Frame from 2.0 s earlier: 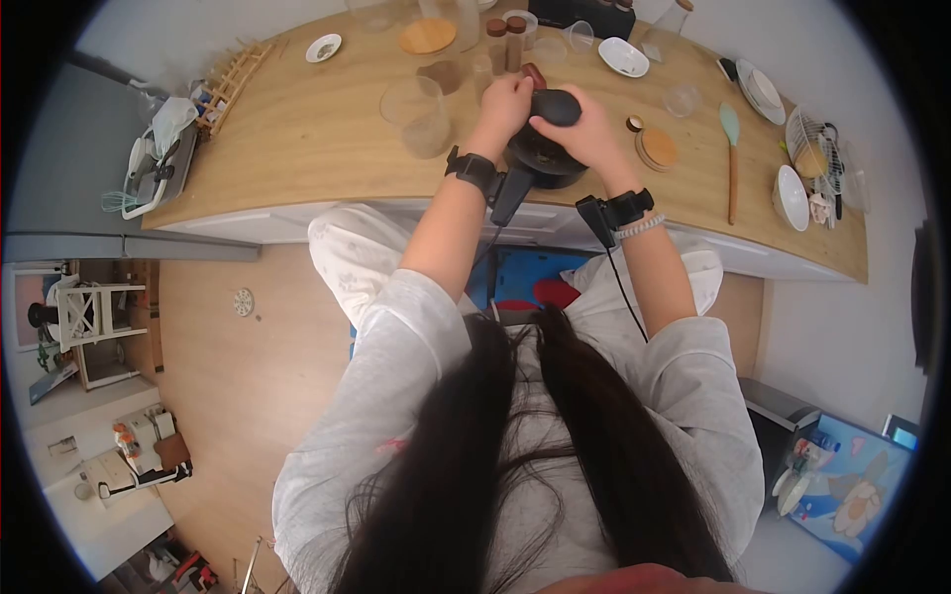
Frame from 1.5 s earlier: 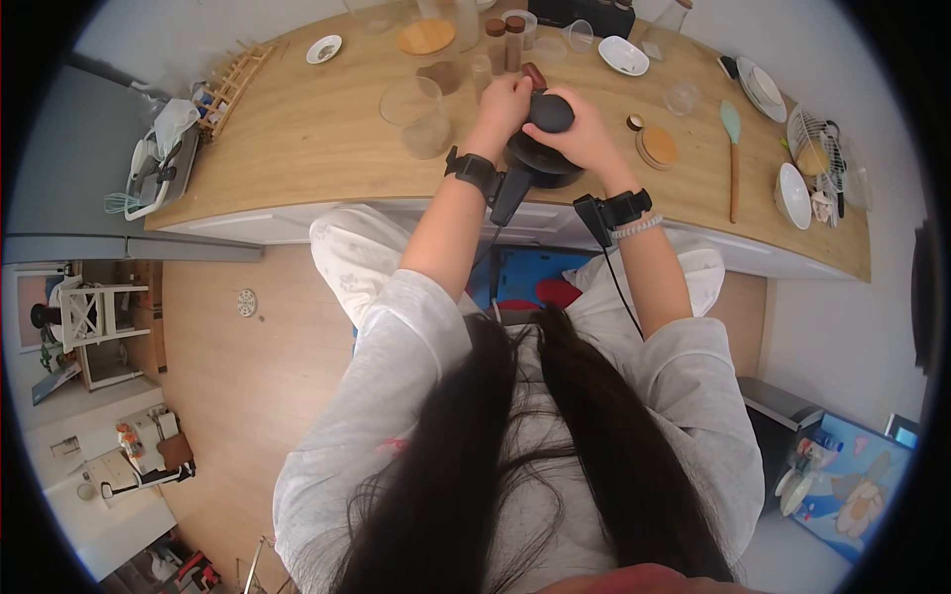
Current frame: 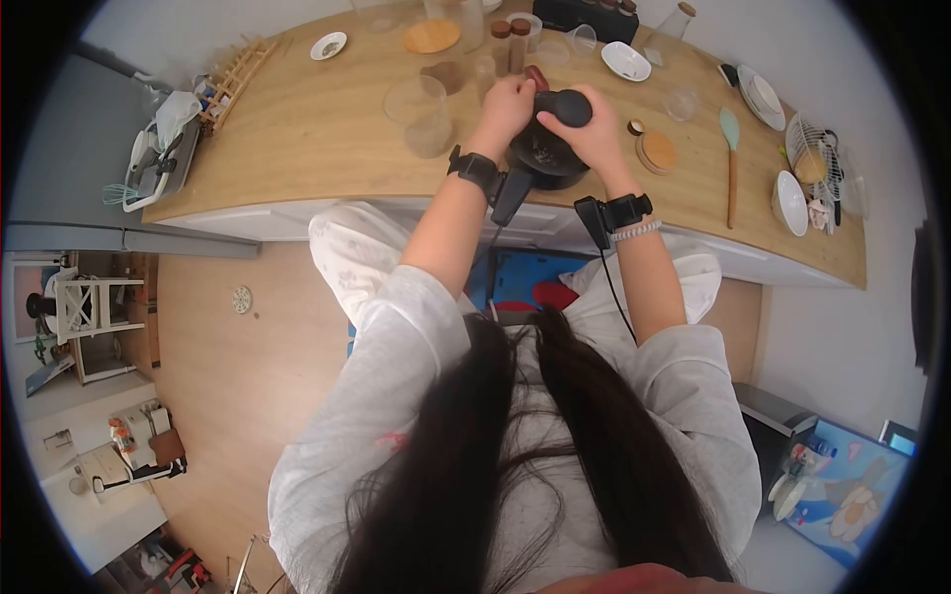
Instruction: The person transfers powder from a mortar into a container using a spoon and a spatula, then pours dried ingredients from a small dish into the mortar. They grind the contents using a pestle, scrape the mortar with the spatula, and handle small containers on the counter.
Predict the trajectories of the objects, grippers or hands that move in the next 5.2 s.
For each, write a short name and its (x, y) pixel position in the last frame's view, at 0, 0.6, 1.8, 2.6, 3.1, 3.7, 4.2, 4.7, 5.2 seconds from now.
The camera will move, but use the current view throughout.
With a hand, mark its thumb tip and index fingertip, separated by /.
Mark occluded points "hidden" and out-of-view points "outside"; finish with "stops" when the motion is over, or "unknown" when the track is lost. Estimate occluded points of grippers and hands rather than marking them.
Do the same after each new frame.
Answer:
right hand: (543, 117)/(563, 99) (538, 122)/(556, 101) (539, 127)/(557, 100) (534, 135)/(548, 106) (543, 120)/(564, 96) (535, 114)/(561, 91) (535, 124)/(545, 98) (533, 111)/(549, 85) (548, 135)/(552, 107)

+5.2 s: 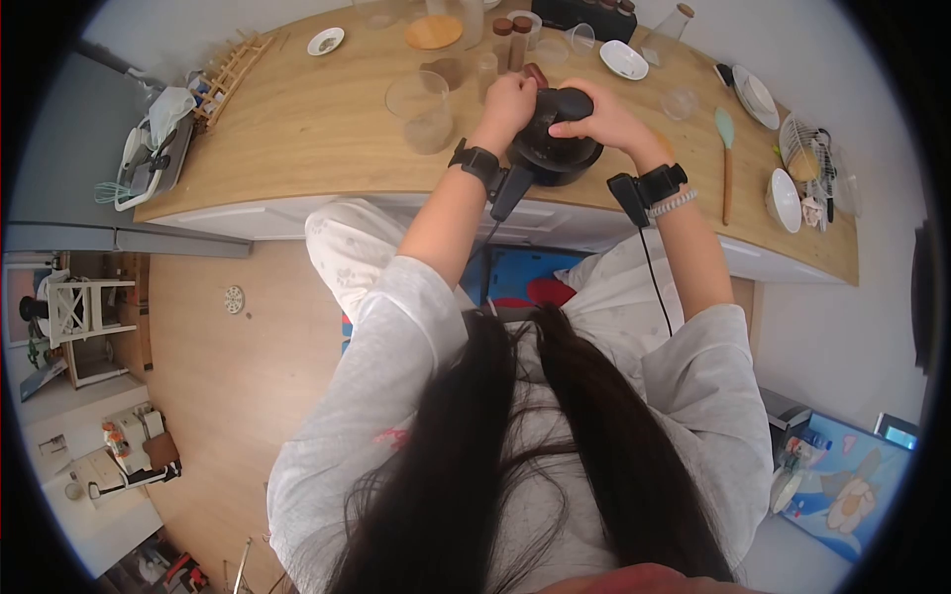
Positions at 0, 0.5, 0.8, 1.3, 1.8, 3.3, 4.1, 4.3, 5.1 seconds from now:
black stone pestle: (565, 107) (559, 110) (554, 108) (554, 101) (555, 109) (573, 109) (581, 140) (594, 145) (611, 137)
right hand: (553, 132)/(556, 105) (544, 131)/(551, 98) (541, 128)/(545, 93) (542, 117)/(553, 93) (549, 129)/(555, 99) (560, 128)/(571, 99) (568, 150)/(586, 128) (583, 145)/(605, 133) (635, 146)/(623, 146)

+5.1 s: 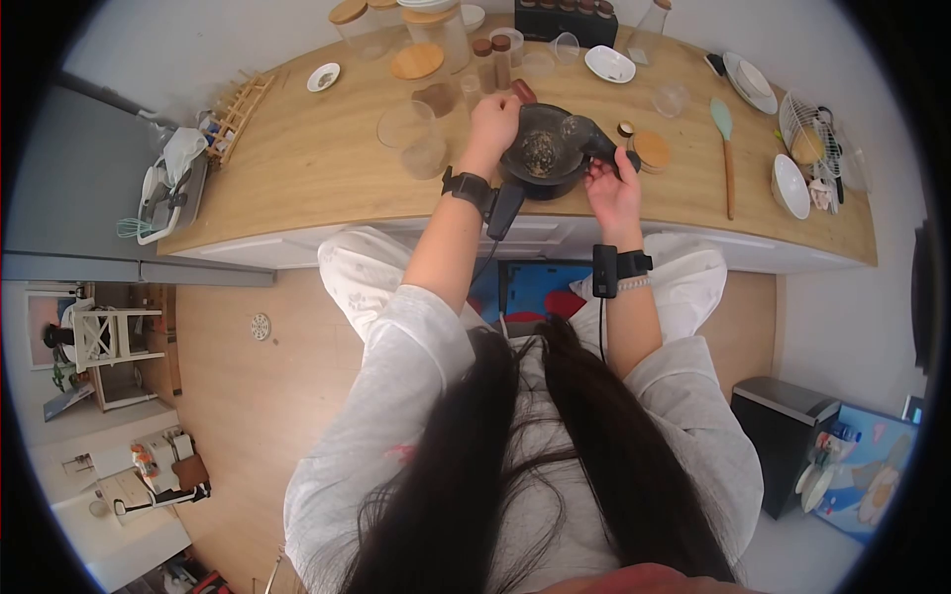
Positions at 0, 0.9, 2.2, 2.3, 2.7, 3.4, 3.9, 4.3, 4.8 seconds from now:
black stone pestle: (597, 144) (586, 154) (510, 165) (509, 166) (512, 167) (513, 168) (515, 168) (510, 163) (511, 161)
mint silicone spatula with wooden handle: (727, 147) (727, 147) (729, 145) (729, 144) (665, 137) (604, 155) (609, 152) stops
left hand: (515, 98)/(513, 107) (537, 141)/(538, 153) (517, 196)/(516, 183) (516, 196)/(514, 183) (515, 195)/(513, 185) (515, 195)/(512, 188) (513, 193)/(507, 179) (501, 189)/(495, 177) (497, 180)/(490, 165)
right hand: (622, 150)/(610, 151) (610, 164)/(602, 168) (728, 183)/(737, 187) (731, 183)/(737, 184) (712, 202)/(715, 191) (666, 213)/(670, 197) (671, 207)/(675, 192) stops

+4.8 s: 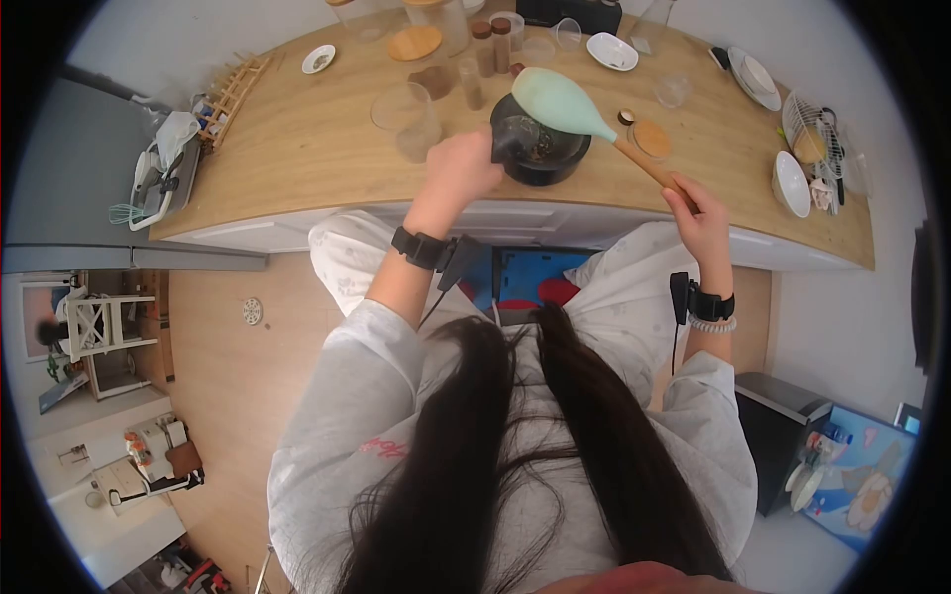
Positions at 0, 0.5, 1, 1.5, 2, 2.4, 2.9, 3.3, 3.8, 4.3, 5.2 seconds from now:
black stone pestle: (507, 144) (504, 144) (510, 145) (509, 148) (510, 147) (503, 150) (502, 147) (485, 152) (506, 181) stops
mint silicone spatula with wooden handle: (606, 132) (598, 138) (609, 130) (605, 137) (607, 139) (597, 145) (606, 138) (604, 132) (588, 160) (598, 146) (596, 148)
left hand: (491, 163)/(485, 148) (492, 164)/(485, 146) (495, 165)/(486, 149) (495, 166)/(485, 152) (495, 166)/(484, 152) (498, 170)/(482, 151) (497, 172)/(483, 148) (493, 176)/(483, 157) (508, 206)/(518, 195) stops
right hand: (668, 192)/(673, 178) (666, 196)/(671, 182) (669, 194)/(676, 180) (666, 199)/(672, 184) (669, 205)/(675, 190) (663, 207)/(668, 192) (660, 205)/(665, 192) (657, 202)/(662, 190) (653, 215)/(658, 200) (654, 208)/(660, 194) (659, 210)/(664, 195)

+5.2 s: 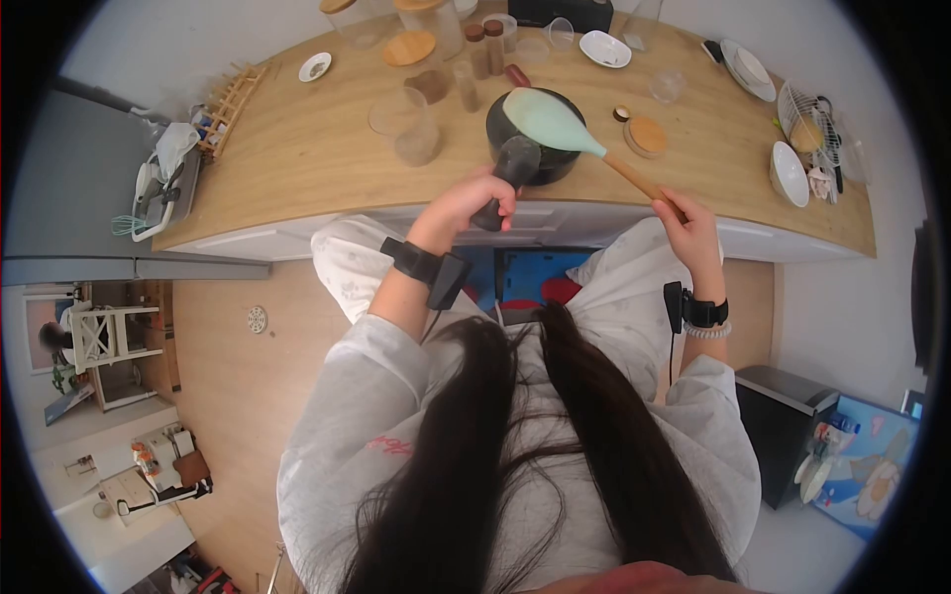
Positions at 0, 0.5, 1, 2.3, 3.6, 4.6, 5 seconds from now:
black stone pestle: (507, 175) (503, 172) (491, 164) (482, 154) (475, 142) (477, 138) (479, 133)
left hand: (509, 202)/(515, 192) (505, 200)/(511, 191) (497, 175)/(500, 170) (469, 145)/(483, 156) (451, 135)/(460, 147) stops

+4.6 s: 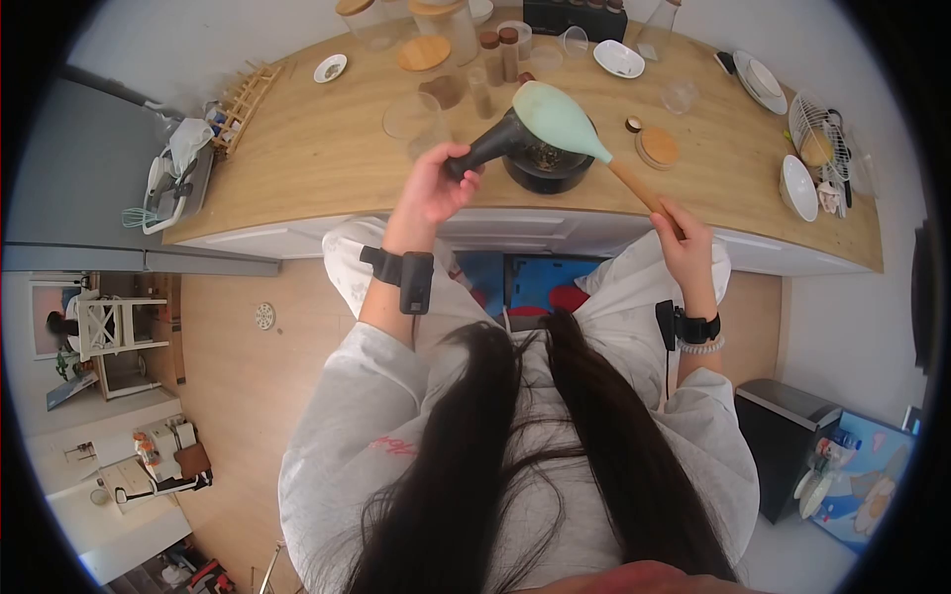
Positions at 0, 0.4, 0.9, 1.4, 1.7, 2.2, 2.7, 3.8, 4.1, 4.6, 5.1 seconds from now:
mint silicone spatula with wooden handle: (600, 151) (596, 153) (609, 152) (603, 156) (608, 152) (613, 148) (603, 155) (620, 148) (619, 149) (598, 166) (606, 161)
left hand: (460, 146)/(475, 155) (467, 144)/(474, 153) (459, 135)/(474, 157) (453, 130)/(473, 154) (465, 134)/(472, 147) (469, 127)/(471, 146) (464, 126)/(476, 158) (456, 133)/(475, 168) (455, 145)/(476, 176) (464, 159)/(477, 187) (471, 167)/(485, 193)

